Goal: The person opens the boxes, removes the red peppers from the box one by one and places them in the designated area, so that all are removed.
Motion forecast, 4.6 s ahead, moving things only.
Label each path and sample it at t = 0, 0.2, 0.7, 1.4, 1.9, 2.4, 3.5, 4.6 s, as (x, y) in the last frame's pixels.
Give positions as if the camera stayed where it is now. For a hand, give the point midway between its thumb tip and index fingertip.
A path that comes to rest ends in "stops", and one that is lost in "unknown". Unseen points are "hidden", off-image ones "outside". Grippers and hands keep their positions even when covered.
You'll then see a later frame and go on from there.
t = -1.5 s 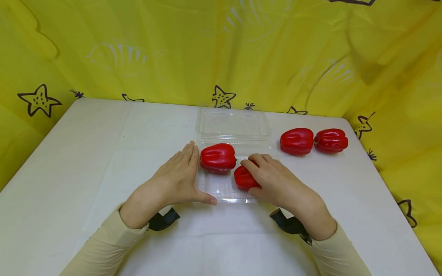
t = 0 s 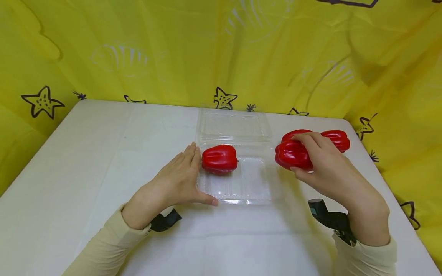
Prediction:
red bell pepper: (293, 155) (297, 156) (304, 162) (302, 167) (302, 169) (307, 169) stops
right hand: (296, 157) (302, 158) (305, 163) (302, 170) (303, 170) (299, 161) (247, 153) (220, 162)

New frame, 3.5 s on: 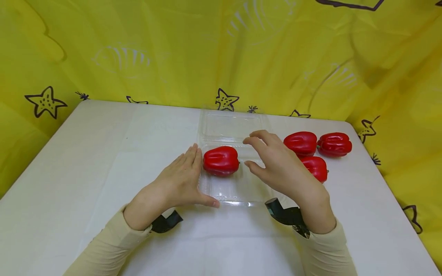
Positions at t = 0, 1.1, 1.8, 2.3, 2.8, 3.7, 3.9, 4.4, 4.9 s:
red bell pepper: (221, 161) (219, 161) (222, 167) (227, 166) (240, 157) (269, 147) (279, 145) (296, 146) (314, 147)
right hand: (248, 154) (221, 164) (224, 166) (228, 165) (241, 159) (271, 149) (282, 145) (300, 146) (318, 148)

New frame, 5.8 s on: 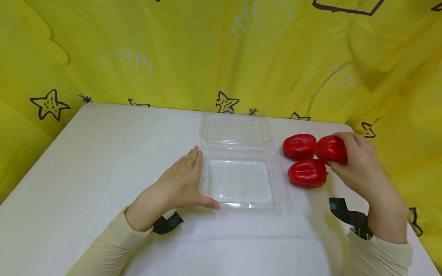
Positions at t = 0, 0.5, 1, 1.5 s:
red bell pepper: (333, 150) (339, 155) (339, 159) (338, 166)
right hand: (337, 151) (343, 158) (342, 162) (339, 166)

